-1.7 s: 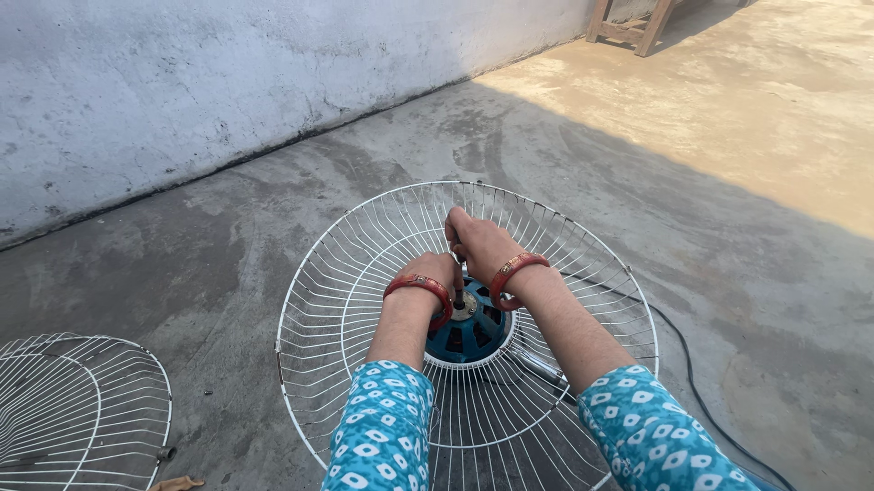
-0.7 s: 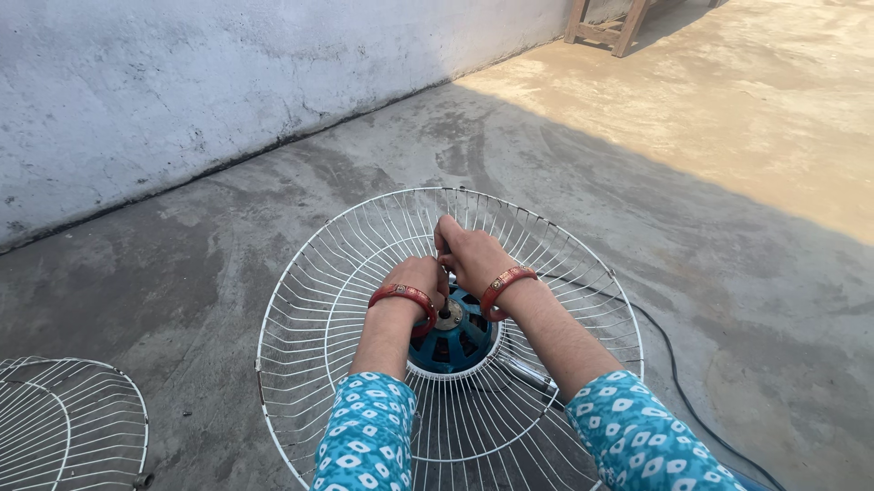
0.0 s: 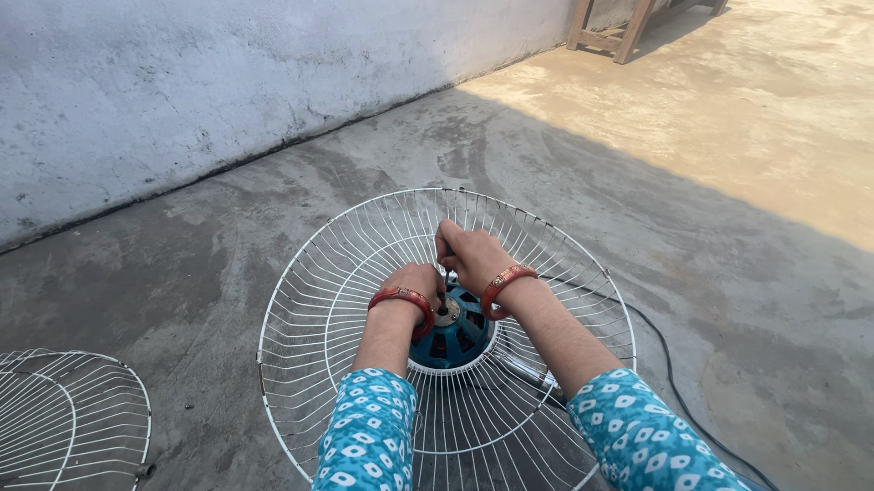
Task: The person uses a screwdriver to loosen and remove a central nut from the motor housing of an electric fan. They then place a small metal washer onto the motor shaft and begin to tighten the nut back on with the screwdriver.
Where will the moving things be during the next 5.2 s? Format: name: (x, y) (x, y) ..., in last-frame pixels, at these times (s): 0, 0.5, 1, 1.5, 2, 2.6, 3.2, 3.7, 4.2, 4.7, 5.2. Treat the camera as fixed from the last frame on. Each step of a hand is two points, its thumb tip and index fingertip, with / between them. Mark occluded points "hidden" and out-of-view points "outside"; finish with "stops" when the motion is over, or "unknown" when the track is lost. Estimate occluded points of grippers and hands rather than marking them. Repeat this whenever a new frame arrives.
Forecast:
dark-handled screwdriver: (447, 262) (442, 256) (446, 249) (445, 254) (443, 258) (449, 259) (460, 255) (460, 254) (463, 249) (459, 251) (459, 257)
left hand: (435, 306)/(443, 294) (438, 300)/(436, 289) (435, 300)/(433, 287) (434, 299)/(434, 293) (438, 307)/(446, 293) (433, 320)/(444, 294) (427, 345)/(450, 288) (442, 305)/(452, 294) (424, 298)/(454, 288) (424, 303)/(456, 286) (428, 315)/(456, 286)
right hand: (446, 256)/(446, 250) (438, 252)/(439, 241) (439, 249)/(447, 235) (441, 250)/(444, 239) (438, 253)/(441, 239) (444, 257)/(446, 237) (454, 251)/(461, 228) (458, 247)/(462, 235) (465, 233)/(463, 231) (459, 239)/(451, 239) (457, 243)/(458, 239)

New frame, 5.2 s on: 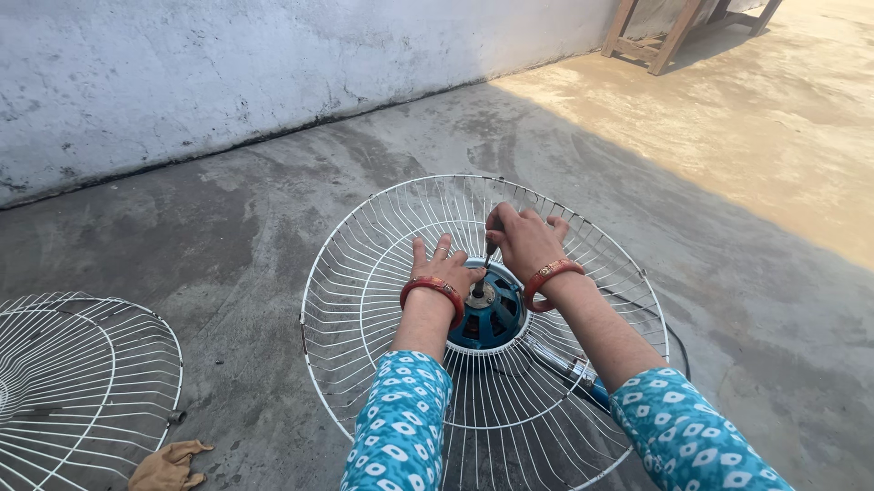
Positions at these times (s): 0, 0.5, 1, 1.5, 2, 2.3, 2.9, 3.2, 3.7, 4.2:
left hand: (455, 300)/(484, 275) (485, 292)/(482, 280) (471, 291)/(479, 287) (460, 296)/(468, 285) (468, 306)/(470, 282) (476, 313)/(469, 285) (476, 314)/(462, 292) stops

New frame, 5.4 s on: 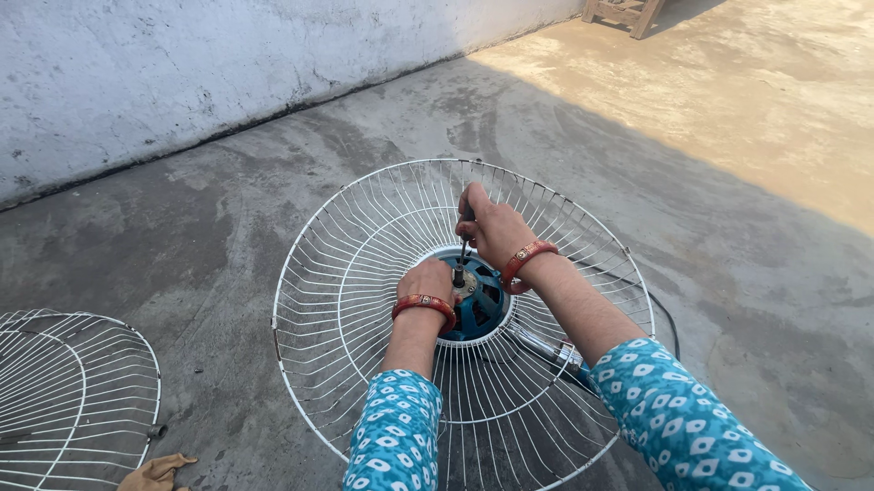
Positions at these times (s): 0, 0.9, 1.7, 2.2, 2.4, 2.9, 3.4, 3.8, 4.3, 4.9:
left hand: (458, 299)/(442, 283) (462, 299)/(445, 285) (455, 304)/(441, 285) (454, 300)/(440, 286) (455, 299)/(440, 285) (458, 298)/(442, 282) (461, 302)/(443, 281) (462, 301)/(443, 282) (469, 283)/(454, 258) (449, 274)/(444, 269)

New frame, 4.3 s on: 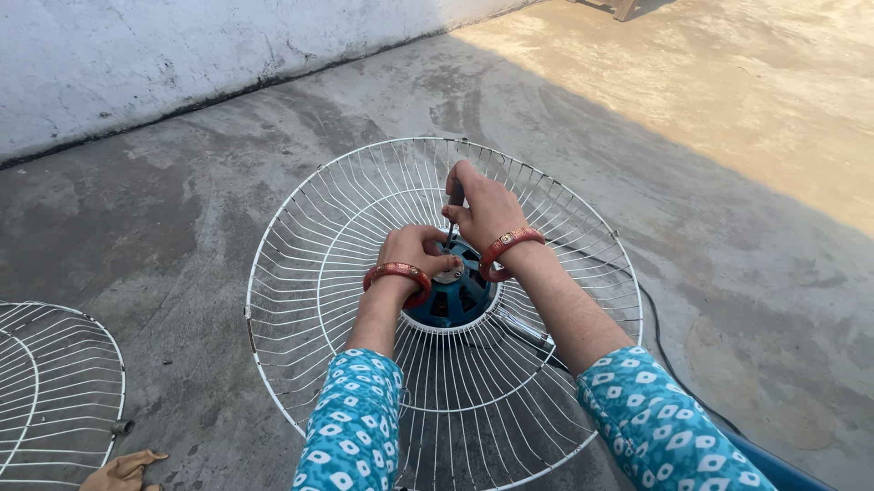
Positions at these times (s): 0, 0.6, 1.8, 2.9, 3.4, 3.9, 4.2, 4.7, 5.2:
dark-handled screwdriver: (455, 210) (449, 213) (454, 219) (450, 210) (449, 215) (455, 209) (455, 208) (448, 219) (438, 224)
blue pedestal fan with white rear grille: (449, 282) (439, 282) (467, 261) (439, 287) (448, 281) (440, 275) (435, 284) stops
left hand: (458, 266)/(443, 240) (438, 257)/(433, 251) (450, 221)/(454, 219) (431, 258)/(413, 251) (449, 246)/(431, 255) (422, 248)/(416, 283) (429, 250)/(415, 291) (434, 262)/(416, 291) (429, 267)/(413, 286)
right hand: (447, 209)/(459, 192) (444, 217)/(449, 199) (463, 225)/(462, 213) (442, 211)/(447, 191) (440, 220)/(443, 203) (449, 208)/(455, 192) (447, 209)/(456, 194) (441, 220)/(448, 202) (431, 232)/(436, 220)

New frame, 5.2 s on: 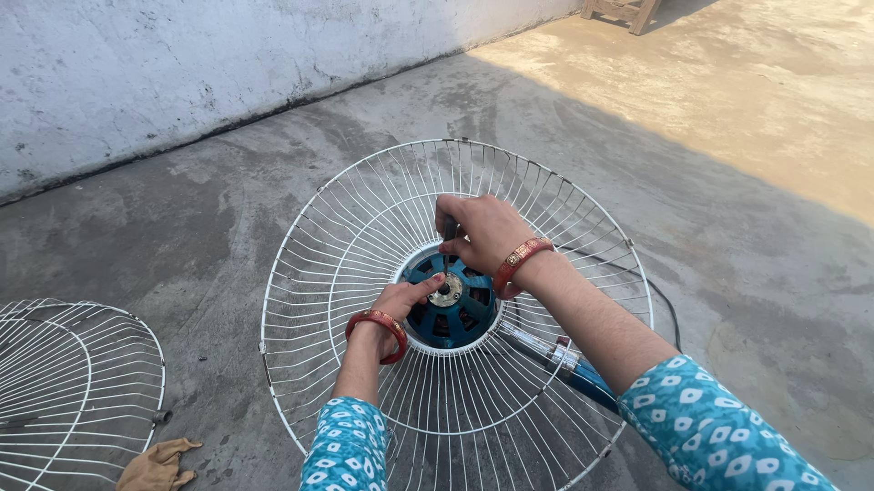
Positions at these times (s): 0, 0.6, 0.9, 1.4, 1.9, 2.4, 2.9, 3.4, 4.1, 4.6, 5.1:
dark-handled screwdriver: (449, 236) (450, 251) (449, 252) (445, 252) (448, 254) (449, 255) (451, 256) (466, 258) (467, 259) (467, 259) (466, 266)
left hand: (442, 278)/(427, 296) (444, 278)/(412, 273) (448, 278)/(419, 270) (444, 285)/(423, 275) (448, 281)/(429, 270) (454, 277)/(432, 268) (456, 272)/(435, 265) (456, 265)/(432, 261) stops
right hand: (442, 244)/(447, 232) (456, 247)/(453, 242) (455, 244)/(449, 241) (444, 247)/(449, 242) (452, 242)/(449, 239) (459, 250)/(447, 242) (458, 248)/(457, 243) (470, 260)/(468, 256) (471, 257)/(466, 254) (470, 256)/(465, 244) (472, 262)/(485, 254)

